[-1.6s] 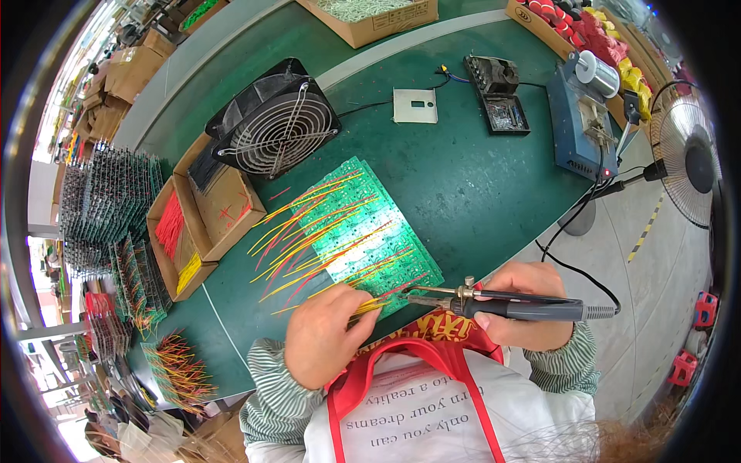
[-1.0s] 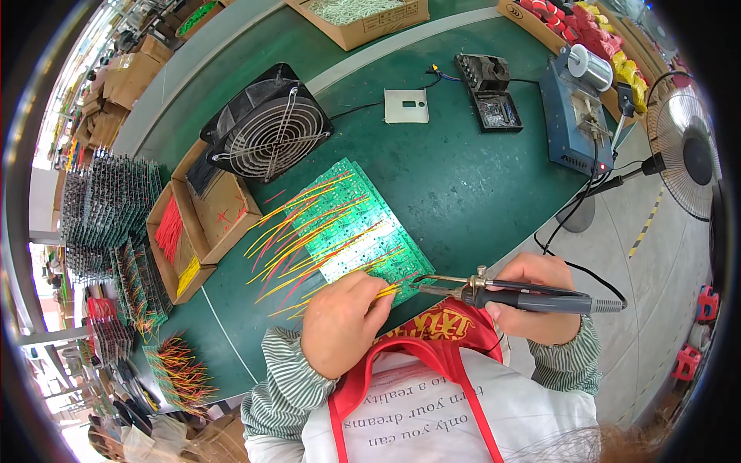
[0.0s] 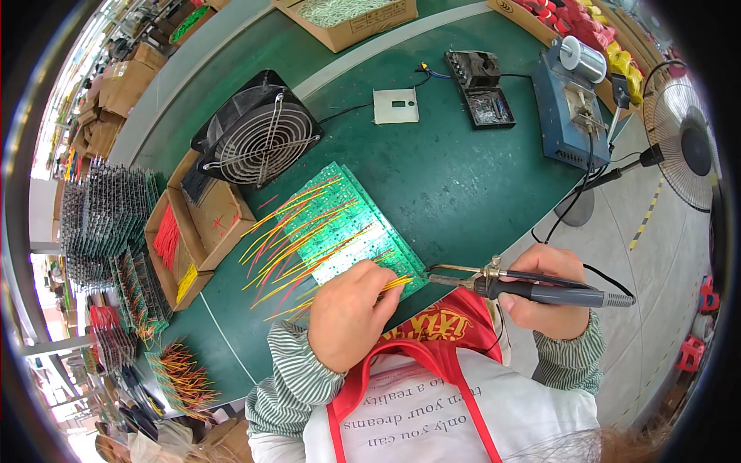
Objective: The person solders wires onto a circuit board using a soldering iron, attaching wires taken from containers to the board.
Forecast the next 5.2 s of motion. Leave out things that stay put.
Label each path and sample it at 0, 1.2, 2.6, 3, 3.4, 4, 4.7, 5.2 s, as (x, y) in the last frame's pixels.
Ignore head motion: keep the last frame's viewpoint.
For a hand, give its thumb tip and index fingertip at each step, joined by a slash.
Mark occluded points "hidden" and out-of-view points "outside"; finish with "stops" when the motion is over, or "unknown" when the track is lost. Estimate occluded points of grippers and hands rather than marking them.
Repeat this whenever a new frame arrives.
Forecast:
grey soldering iron with solder feed tube: (529, 291) (508, 307) (497, 241) (484, 219) (476, 208) (480, 216) (433, 214) (385, 208)
bunch of yellow wires: (394, 284) (369, 295) (190, 271) hidden hidden hidden hidden hidden
bunch of black wires: hidden hidden hidden hidden hidden (207, 176) (258, 231) (276, 231)
left hand: (396, 293)/(391, 285) (377, 303)/(367, 295) (186, 270)/(184, 264) (202, 208)/(199, 205) (217, 182)/(214, 179) (201, 191)/(202, 188) (259, 236)/(257, 230) (289, 234)/(283, 231)
right hand: (504, 297)/(514, 282) (480, 315)/(490, 299) (480, 251)/(488, 233) (469, 228)/(477, 212) (459, 220)/(471, 203) (463, 224)/(474, 208) (400, 226)/(409, 207) (352, 220)/(363, 205)

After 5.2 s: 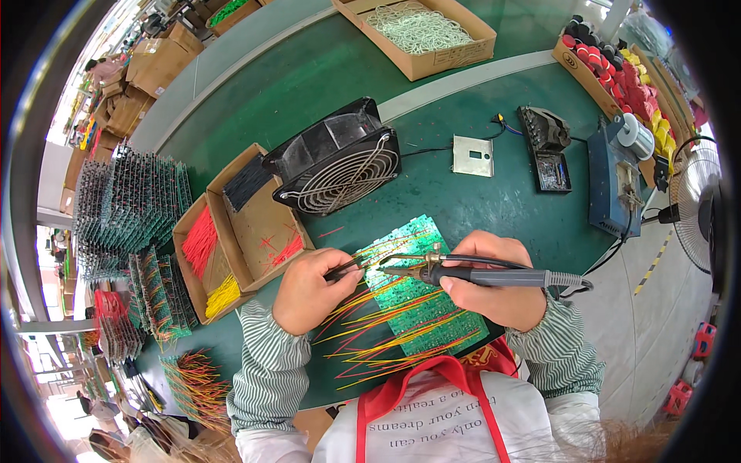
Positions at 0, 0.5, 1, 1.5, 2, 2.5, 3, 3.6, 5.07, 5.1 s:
grey soldering iron with solder feed tube: (477, 277) (474, 273) (498, 269) (492, 266) (511, 261) (511, 259) (530, 259) (528, 253) (487, 303) (489, 302)
bunch of black wires: (343, 270) (343, 271) (325, 262) (363, 262) (343, 251) (385, 251) (330, 214) (402, 240) (362, 296) (362, 296)
left hand: (357, 275)/(349, 270) (359, 277)/(352, 272) (335, 261)/(326, 256) (374, 268)/(367, 260) (352, 251)/(345, 246) (394, 257)/(385, 250) (354, 228)/(345, 222) (413, 245)/(405, 236) (372, 301)/(364, 294) (372, 301)/(364, 294)
right hand: (446, 284)/(455, 270) (443, 281)/(452, 267) (468, 274)/(476, 261) (463, 272)/(470, 259) (485, 268)/(491, 256) (484, 265)/(490, 254) (506, 263)/(510, 250) (503, 259)/(507, 246) (460, 310)/(469, 295) (462, 310)/(471, 295)

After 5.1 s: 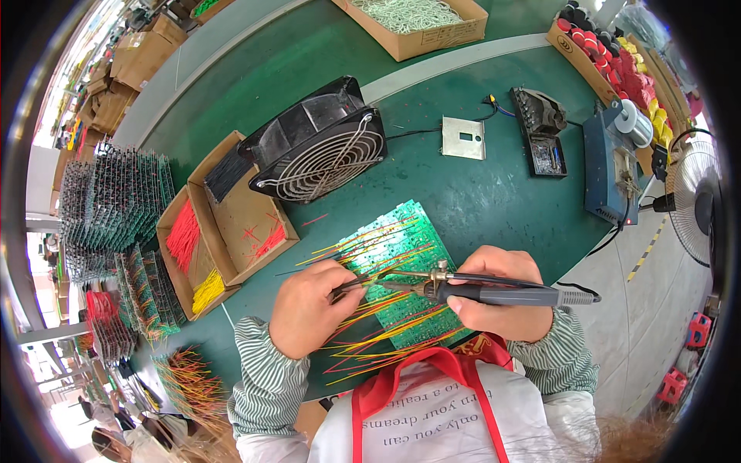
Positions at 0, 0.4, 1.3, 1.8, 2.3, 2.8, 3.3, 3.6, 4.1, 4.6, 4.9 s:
grey soldering iron with solder feed tube: (483, 294) (507, 294) (513, 285) (522, 280) (526, 279) (542, 274) (537, 272) (548, 277) (502, 327) (491, 321) (500, 320)
bunch of black wires: (348, 287) (307, 277) (362, 279) (387, 266) (387, 267) (407, 259) (407, 254) (406, 257) (361, 314) stops
left hand: (359, 293)/(350, 285) (318, 279)/(311, 273) (358, 278)/(351, 270) (396, 274)/(388, 265) (394, 273)/(387, 263) (406, 263)/(400, 255) (413, 260)/(404, 254) (412, 263)/(404, 257) (370, 319)/(363, 315) stops
right hand: (454, 302)/(464, 286) (477, 300)/(486, 286) (485, 291)/(493, 277) (496, 284)/(503, 271) (501, 283)/(507, 270) (516, 279)/(523, 263) (511, 275)/(517, 261) (523, 282)/(530, 267) (474, 335)/(483, 319) (464, 331)/(472, 314) (473, 328)/(481, 312)

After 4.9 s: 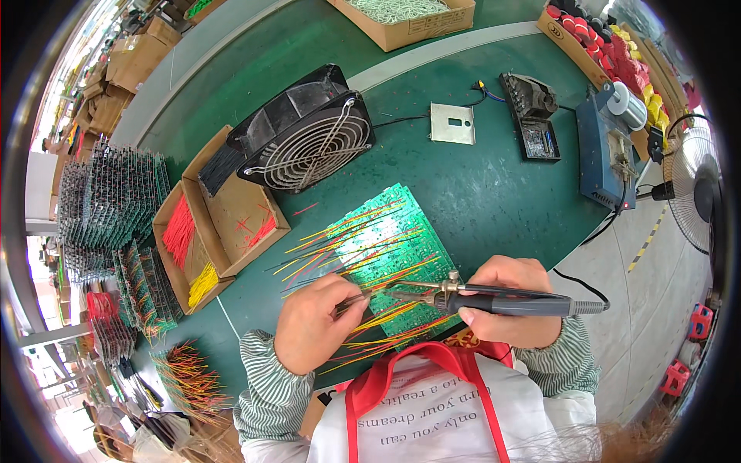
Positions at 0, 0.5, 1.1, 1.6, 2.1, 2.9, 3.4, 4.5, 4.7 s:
grey soldering iron with solder feed tube: (492, 303) (510, 300) (511, 296) (530, 292) (524, 289) (544, 282) (551, 278) (533, 255) (536, 259)
bunch of black wires: (352, 301) (362, 299) (370, 294) (393, 280) (392, 279) (419, 266) (418, 264) hidden hidden
left hand: (363, 305)/(357, 298) (364, 293)/(355, 289) (381, 296)/(373, 288) (388, 287)/(381, 282) (400, 284)/(393, 281) (419, 274)/(412, 270) (417, 272)/(410, 269) (240, 182)/(236, 177) (238, 181)/(233, 178)
right hand: (464, 312)/(473, 295) (482, 306)/(492, 291) (482, 303)/(493, 287) (503, 298)/(511, 282) (497, 295)/(507, 280) (519, 285)/(527, 271) (528, 283)/(536, 266) (516, 261)/(525, 247) (518, 265)/(528, 250)

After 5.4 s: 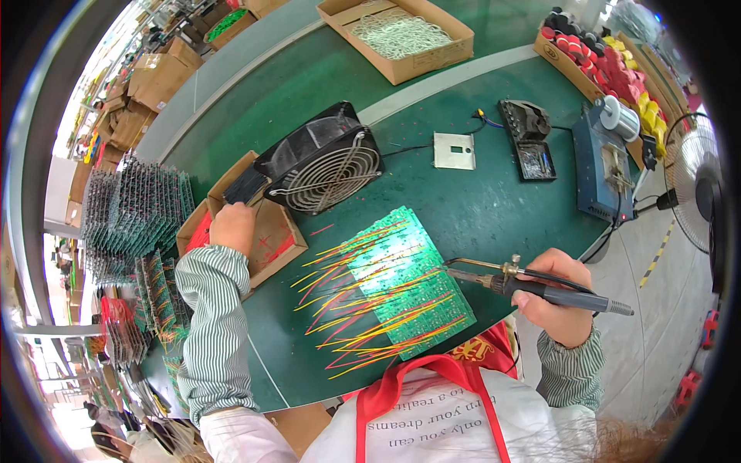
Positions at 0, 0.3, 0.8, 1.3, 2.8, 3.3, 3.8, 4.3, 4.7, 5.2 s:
grey soldering iron with solder feed tube: (536, 291) (537, 307) (508, 342) (495, 336) (514, 327) (532, 322) (528, 321) (546, 317) (545, 312) (554, 316)
bunch of black wires: (250, 201) (253, 214) (371, 332) (371, 332) (391, 325) (403, 319) (410, 314) (386, 289) (429, 302) (428, 303)
left hand: (247, 217)/(245, 218) (253, 227)/(252, 223) (381, 336)/(376, 329) (384, 335)/(378, 328) (400, 327)/(393, 320) (398, 319)/(394, 312) (418, 318)/(410, 312) (390, 299)/(385, 294) (434, 308)/(428, 301) (429, 309)/(424, 301)
right hand: (520, 296)/(527, 280) (517, 313)/(526, 299) (483, 348)/(494, 334) (467, 344)/(476, 330) (490, 335)/(500, 321) (509, 328)/(518, 317) (505, 326)/(514, 313) (522, 321)/(532, 309) (523, 316)/(531, 305) (530, 321)/(539, 308)

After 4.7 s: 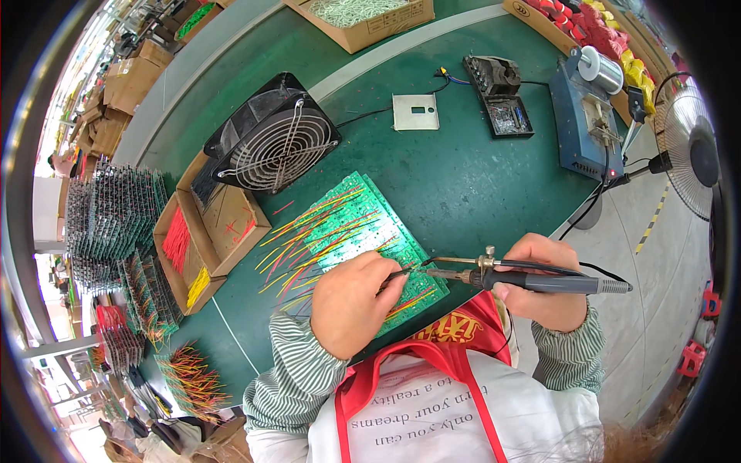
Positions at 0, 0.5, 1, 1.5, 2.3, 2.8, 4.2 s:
grey soldering iron with solder feed tube: (526, 280) (536, 285) (505, 335) (478, 337) (502, 331) (498, 326) (518, 318)
bunch of black wires: (395, 274) (393, 276) (351, 339) (355, 333) (340, 337) (374, 324) (392, 315)
left hand: (401, 281)/(393, 273) (394, 282)/(388, 273) (360, 337)/(356, 331) (366, 335)/(360, 331) (341, 329)/(336, 326) (382, 323)/(377, 318) (400, 318)/(393, 314)
right hand: (500, 286)/(508, 273) (508, 291)/(518, 276) (477, 342)/(488, 329) (453, 349)/(459, 335) (475, 340)/(484, 327) (472, 334)/(482, 322) (492, 325)/(503, 312)

